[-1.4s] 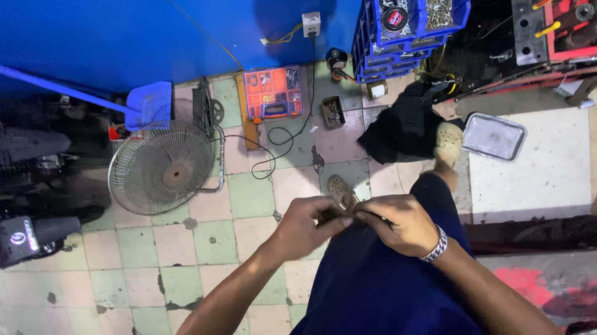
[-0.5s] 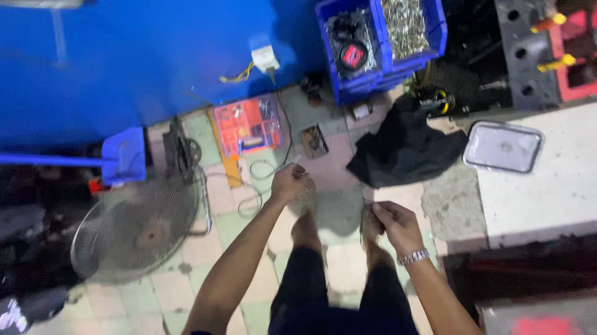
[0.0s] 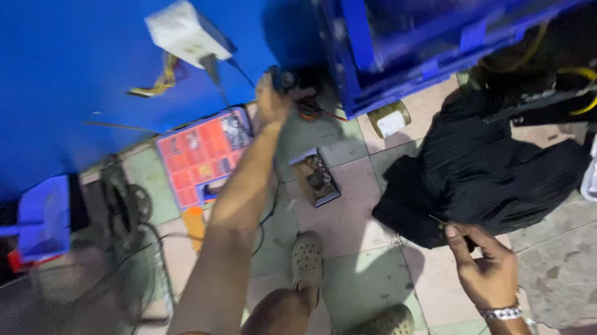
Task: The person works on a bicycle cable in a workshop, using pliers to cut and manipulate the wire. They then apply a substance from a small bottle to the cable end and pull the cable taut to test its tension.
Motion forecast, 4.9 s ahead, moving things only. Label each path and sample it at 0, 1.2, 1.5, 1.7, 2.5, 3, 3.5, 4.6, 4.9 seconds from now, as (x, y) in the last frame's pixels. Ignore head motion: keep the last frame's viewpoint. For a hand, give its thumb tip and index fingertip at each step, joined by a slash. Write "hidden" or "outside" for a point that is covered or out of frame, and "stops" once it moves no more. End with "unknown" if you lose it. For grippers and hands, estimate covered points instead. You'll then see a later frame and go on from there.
thin steel cable: (438, 221) outside outside outside outside outside outside outside outside
small black bottle: (281, 81) (452, 309) (451, 308) (449, 307) (462, 328) (460, 333) (456, 331) (462, 333) (456, 330)
left hand: (301, 84)/(276, 65) (431, 297)/(447, 282) (429, 298)/(446, 282) (428, 301)/(446, 282) (454, 323)/(459, 320) (454, 323)/(459, 321) (449, 316)/(455, 315) stops
right hand: (450, 233)/(451, 225) outside/(469, 332) outside/(466, 333) (463, 332)/(465, 327) outside outside outside/(463, 332) outside outside

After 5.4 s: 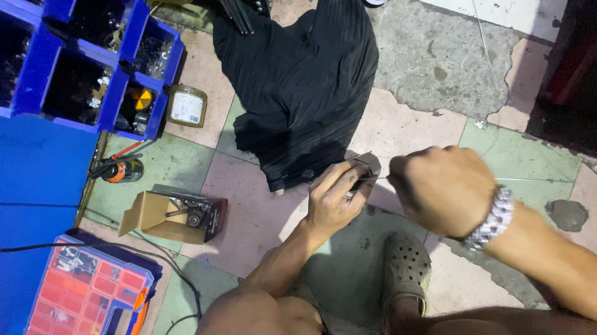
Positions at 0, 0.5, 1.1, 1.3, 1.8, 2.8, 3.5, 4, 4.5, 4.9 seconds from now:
thin steel cable: (381, 178) (486, 175) (491, 170) (503, 163) (473, 155) (389, 175) (372, 168) (373, 170) (382, 174) (381, 170)
left hand: (366, 179)/(361, 167) (363, 178)/(363, 169) (358, 180)/(365, 167) (362, 180)/(366, 168) (367, 179)/(368, 170) (367, 178)/(365, 176) (369, 181)/(371, 175) (366, 179)/(367, 168) (364, 180)/(365, 174) (368, 179)/(370, 166)
right hand: (409, 187)/(421, 184) (385, 189)/(401, 190) (393, 197)/(408, 196) (401, 185)/(414, 190) (377, 190)/(393, 186) (414, 190)/(425, 189) (384, 186)/(404, 188) (386, 189)/(405, 188) (401, 187)/(421, 188) (387, 194)/(415, 190)

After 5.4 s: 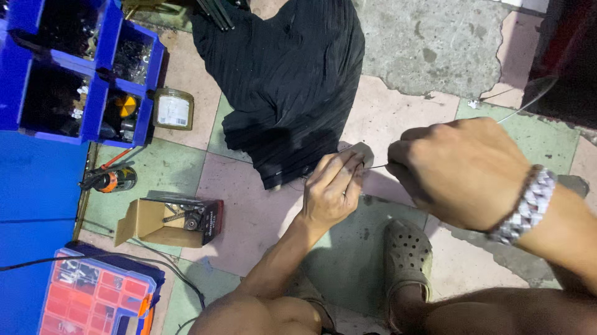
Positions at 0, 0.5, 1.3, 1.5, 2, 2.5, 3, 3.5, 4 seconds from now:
thin steel cable: (378, 167) (373, 164) (380, 160) (450, 131) (378, 161) (377, 153) (374, 154) (372, 152) (375, 158)
left hand: (353, 171)/(357, 154) (360, 170)/(357, 158) (359, 168)/(357, 152) (357, 168)/(358, 154) (357, 167)/(358, 152) (357, 168)/(359, 151) (359, 165)/(359, 158) (372, 160)/(366, 154) (373, 168)/(366, 151)
right hand: (392, 192)/(435, 188) (394, 180)/(414, 175) (409, 165)/(419, 171) (364, 175)/(386, 169) (411, 167)/(421, 168) (413, 160)/(403, 135) (392, 167)/(390, 146) (381, 157)/(373, 148) (393, 162)/(387, 145)

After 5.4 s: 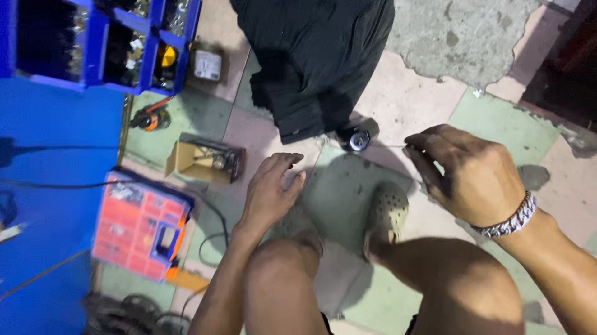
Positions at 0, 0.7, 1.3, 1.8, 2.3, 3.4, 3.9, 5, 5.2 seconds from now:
thin steel cable: (392, 146) (452, 221) outside hidden hidden outside outside outside outside
left hand: (302, 175)/(299, 157) (304, 303)/(293, 264) outside outside (345, 302)/(339, 285) (415, 224)/(409, 246) (416, 226)/(415, 244) (317, 321)/(304, 330) outside
right hand: (416, 159)/(415, 146) (534, 292)/(525, 261) outside unknown

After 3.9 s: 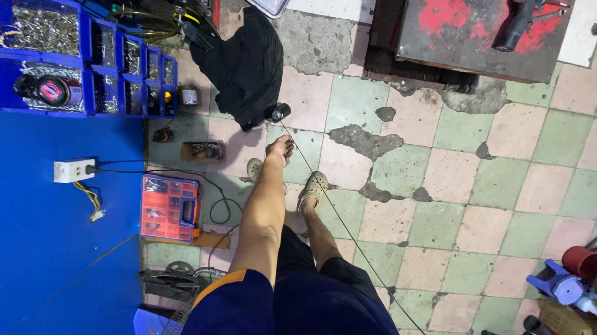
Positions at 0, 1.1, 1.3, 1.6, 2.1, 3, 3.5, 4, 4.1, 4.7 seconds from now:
thin steel cable: (345, 226) (261, 269) (246, 271) (235, 281) (234, 305) (230, 302) (231, 304) (231, 299) (229, 297) (284, 233)
left hand: (295, 130)/(295, 136) (263, 171)/(260, 178) (253, 180)/(250, 188) (241, 192)/(237, 197) (227, 186)/(226, 190) (209, 160)/(210, 165) (200, 155)/(205, 157) (197, 170)/(198, 172) (195, 187)/(195, 187) (251, 293)/(240, 280)
right hand: (461, 324)/(460, 317) (434, 226)/(427, 223) (397, 203)/(389, 206) (374, 199)/(364, 199) (346, 195)/(337, 193) (338, 194)/(330, 192) (335, 194)/(327, 192) (312, 179)/(302, 177) (303, 172)/(292, 170) (276, 143)/(270, 153)

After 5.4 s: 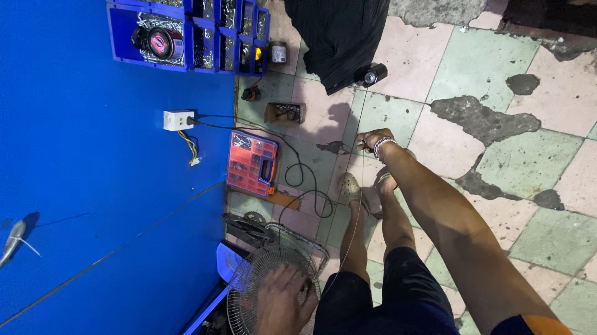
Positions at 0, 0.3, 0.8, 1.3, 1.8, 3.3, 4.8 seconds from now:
thin steel cable: (354, 223) (349, 227) (347, 229) (345, 234) (345, 227) (342, 229) (407, 154)
left hand: (312, 293)/(305, 285) (306, 297)/(298, 286) (299, 299)/(292, 287) (287, 299)/(278, 288) (275, 305)/(267, 300) (269, 309)/(262, 305) (375, 89)/(376, 93)
right hand: (354, 134)/(352, 137) (354, 135)/(349, 135) (356, 139)/(350, 140) (356, 130)/(350, 131) (354, 128)/(350, 129) (351, 132)/(346, 134) (431, 209)/(435, 204)

